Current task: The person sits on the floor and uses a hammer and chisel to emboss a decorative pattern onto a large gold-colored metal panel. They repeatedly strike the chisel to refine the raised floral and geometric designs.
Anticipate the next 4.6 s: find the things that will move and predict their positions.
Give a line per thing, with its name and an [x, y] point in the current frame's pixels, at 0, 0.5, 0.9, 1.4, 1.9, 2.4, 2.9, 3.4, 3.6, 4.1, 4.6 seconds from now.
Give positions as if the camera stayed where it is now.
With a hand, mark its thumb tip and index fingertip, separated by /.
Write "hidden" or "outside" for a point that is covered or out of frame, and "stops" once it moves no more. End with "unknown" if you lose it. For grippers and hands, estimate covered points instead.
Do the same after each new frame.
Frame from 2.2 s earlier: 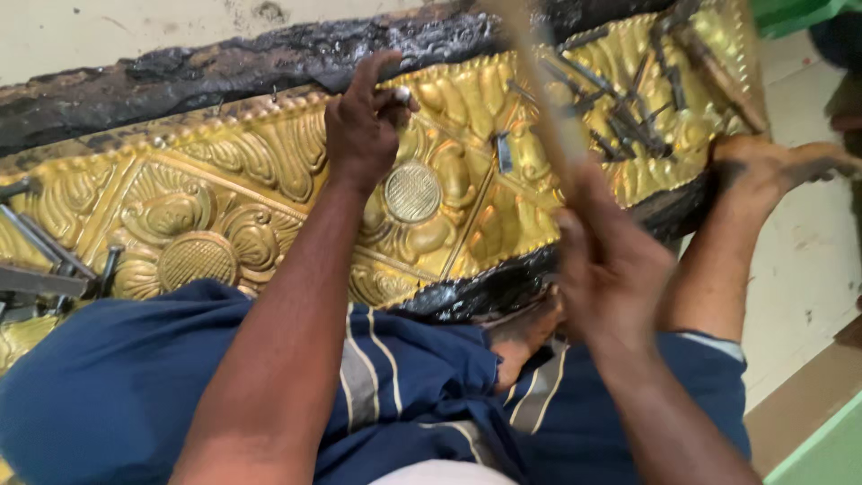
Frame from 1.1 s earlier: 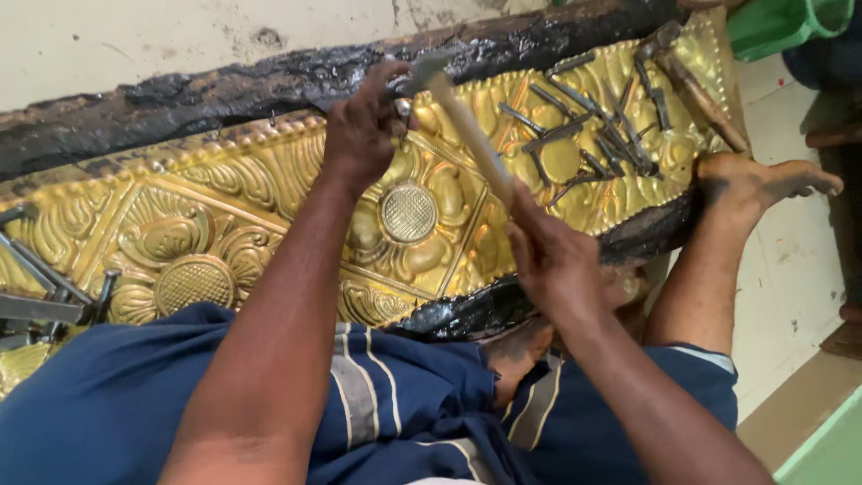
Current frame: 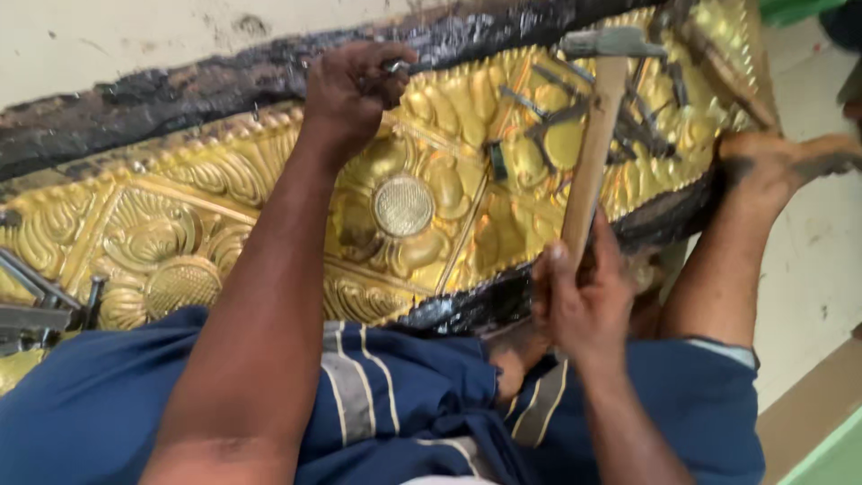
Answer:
small wooden-handled hammer: [594, 155] hidden hidden hidden [515, 159] [772, 234] [494, 171] [571, 156] [506, 162] [489, 183] [470, 229]
short dark steel chisel: [395, 70] [407, 95] [407, 97] [410, 106] [411, 92] [415, 107] [414, 111] [419, 114] [420, 111] [416, 121] [375, 96]
left hand: [394, 77]/[411, 57] [414, 93]/[423, 51] [408, 97]/[422, 56] [411, 103]/[431, 59] [404, 93]/[429, 46] [421, 108]/[438, 64] [416, 109]/[442, 65] [416, 112]/[437, 61] [416, 114]/[445, 61] [415, 126]/[440, 74] [388, 100]/[374, 76]
right hand: [555, 248]/[590, 200] [521, 224]/[540, 176] [573, 235]/[583, 212] [515, 228]/[533, 189] [528, 233]/[550, 190] [577, 233]/[607, 194] [562, 242]/[563, 216] [559, 236]/[572, 202] [525, 244]/[535, 214] [517, 247]/[530, 214] [484, 300]/[484, 268]

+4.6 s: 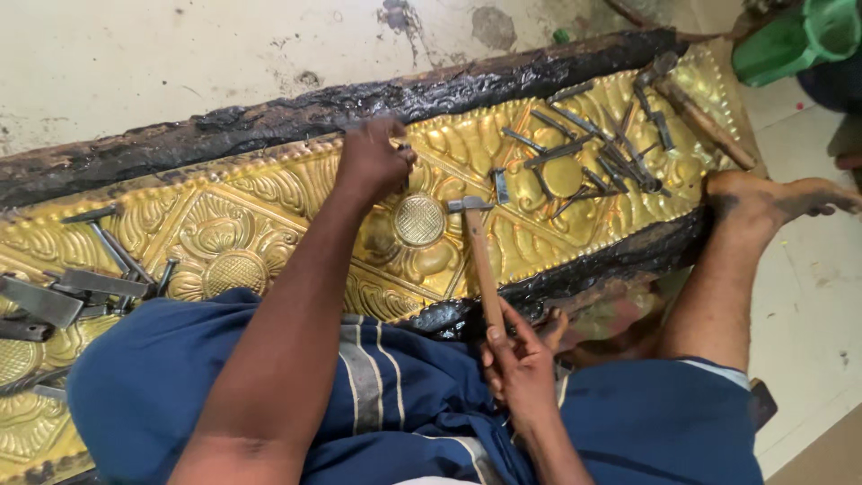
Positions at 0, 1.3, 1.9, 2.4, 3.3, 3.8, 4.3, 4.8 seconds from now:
small wooden-handled hammer: [482, 267] [479, 259] [478, 247] [475, 251] [478, 280] [486, 278] [486, 247] [462, 226]
short dark steel chisel: [404, 150] [475, 143] stops
round-headed steel punch: hidden hidden hidden outside [283, 131] [354, 158] [380, 156] [384, 158]
left hand: [415, 154]/[404, 134] [168, 349]/[158, 293] outside outside [279, 91]/[285, 97] [371, 145]/[367, 152] [373, 159]/[386, 166] [377, 159]/[387, 168]
right hand: [493, 332]/[495, 304] [483, 314]/[476, 292] [486, 304]/[474, 285] [483, 310]/[474, 301] [479, 334]/[469, 326] [487, 316]/[476, 311] [484, 309]/[494, 281] [470, 298]/[485, 253]

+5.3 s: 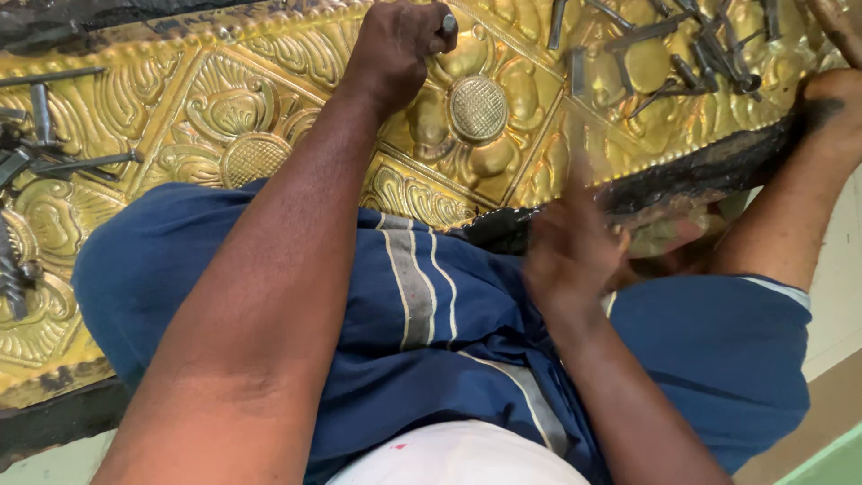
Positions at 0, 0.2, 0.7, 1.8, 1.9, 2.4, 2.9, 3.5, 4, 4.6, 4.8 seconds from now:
small wooden-handled hammer: [579, 141] [573, 84] [701, 114] [579, 122] [508, 105] [577, 83] [573, 51] outside [504, 31] [618, 10] [589, 22]
round-headed steel punch: [446, 28] [445, 17] [443, 37] [446, 44] [437, 32] outside [407, 5] [418, 11] [422, 11] outside outside
left hand: [429, 15]/[437, 35] [425, 12]/[439, 35] [428, 34]/[437, 44] [423, 48]/[438, 45] [428, 29]/[440, 26] [425, 6]/[423, 10] [436, 2]/[432, 19] [435, 14]/[436, 28] [441, 1]/[445, 24] outside/[428, 11] [424, 2]/[430, 12]
right hand: [541, 198]/[578, 147] [574, 186]/[614, 136] [583, 220]/[625, 182] [544, 220]/[565, 177] [533, 202]/[553, 159] [560, 198]/[596, 143] [580, 168]/[619, 97] [605, 162]/[614, 107] [574, 141]/[570, 68] [616, 150]/[665, 68] [606, 151]/[642, 64]

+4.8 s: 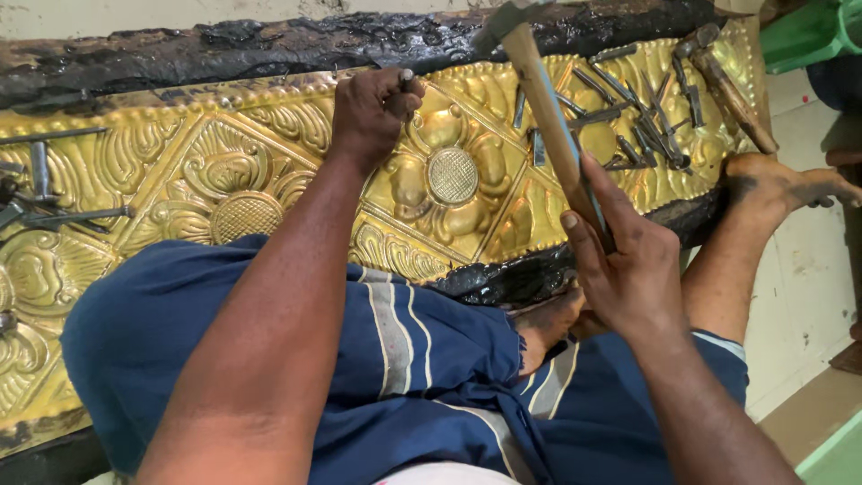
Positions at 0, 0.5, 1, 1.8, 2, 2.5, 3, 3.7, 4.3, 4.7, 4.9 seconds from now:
small wooden-handled hammer: [550, 119] [622, 84] [486, 115] [586, 120] [514, 130] [488, 127] [559, 131] [476, 166] [519, 181] [582, 176] [498, 168]
round-headed steel punch: [405, 81] [408, 87] [420, 88] [432, 87] [430, 88] [418, 92] [419, 89] [413, 112] [411, 97] [423, 111] [425, 109]
left hand: [411, 89]/[416, 97] [413, 93]/[420, 103] [421, 73]/[424, 107] [420, 92]/[429, 114] [423, 92]/[424, 113] [420, 75]/[413, 107] [430, 94]/[406, 112] [419, 106]/[415, 113] [417, 98]/[411, 113] [439, 112]/[412, 116] [425, 108]/[422, 111]
right hand: [568, 217]/[592, 152] [622, 180]/[658, 113] [545, 199]/[542, 133] [572, 210]/[601, 163] [548, 219]/[567, 171] [536, 204]/[544, 159] [555, 227]/[582, 188] [516, 238]/[530, 199] [520, 259]/[542, 217] [557, 258]/[597, 220] [509, 241]/[533, 206]

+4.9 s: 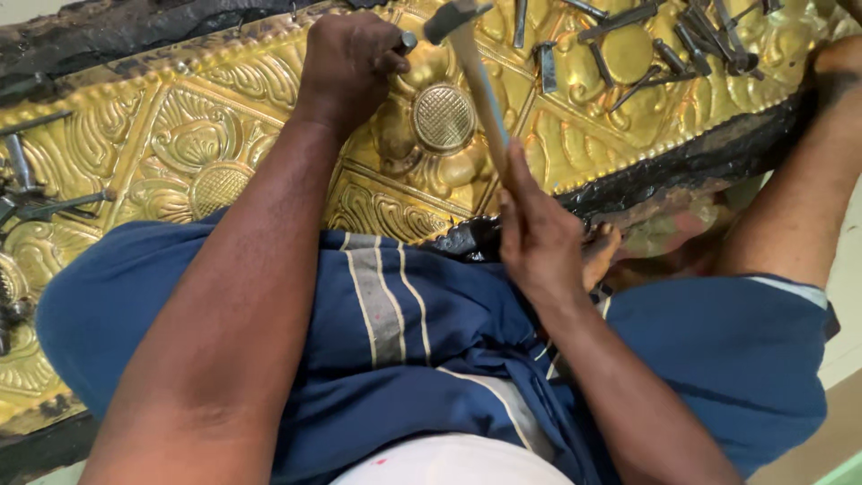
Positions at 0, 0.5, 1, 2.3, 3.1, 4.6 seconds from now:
small wooden-handled hammer: [485, 105] [526, 106] [554, 94] [640, 104] [626, 43] [671, 115]
round-headed steel punch: [405, 43] [403, 40] [416, 34] outside outside [491, 24]
left hand: [405, 41]/[402, 45] [409, 43]/[389, 45] [398, 51]/[406, 47] outside/[453, 1] outside/[462, 15] [466, 25]/[469, 30]
right hand: [506, 192]/[528, 147] [532, 199]/[561, 153] [534, 196]/[567, 154] [591, 187]/[607, 155] [607, 144]/[651, 85] [583, 199]/[637, 153]

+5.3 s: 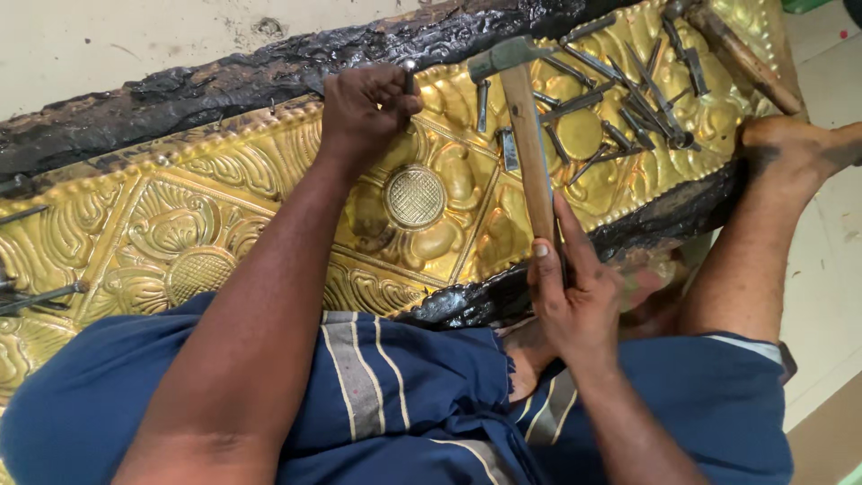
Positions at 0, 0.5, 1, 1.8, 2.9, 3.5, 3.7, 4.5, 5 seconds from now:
small wooden-handled hammer: [531, 151] [761, 68] [638, 92] [504, 117] [573, 155] [523, 144] [651, 157] [609, 178] [493, 175]
round-headed steel punch: [408, 74] [407, 78] [415, 81] [423, 78] [424, 67] [437, 74] [429, 70] [432, 87] [434, 106]
right hand: [540, 241]/[561, 193] [693, 181]/[730, 126] [570, 187]/[598, 111] [539, 199]/[545, 142] [556, 238]/[579, 195] [536, 226]/[565, 177] [623, 232]/[662, 191] [555, 264]/[600, 231] [508, 259]/[532, 225]

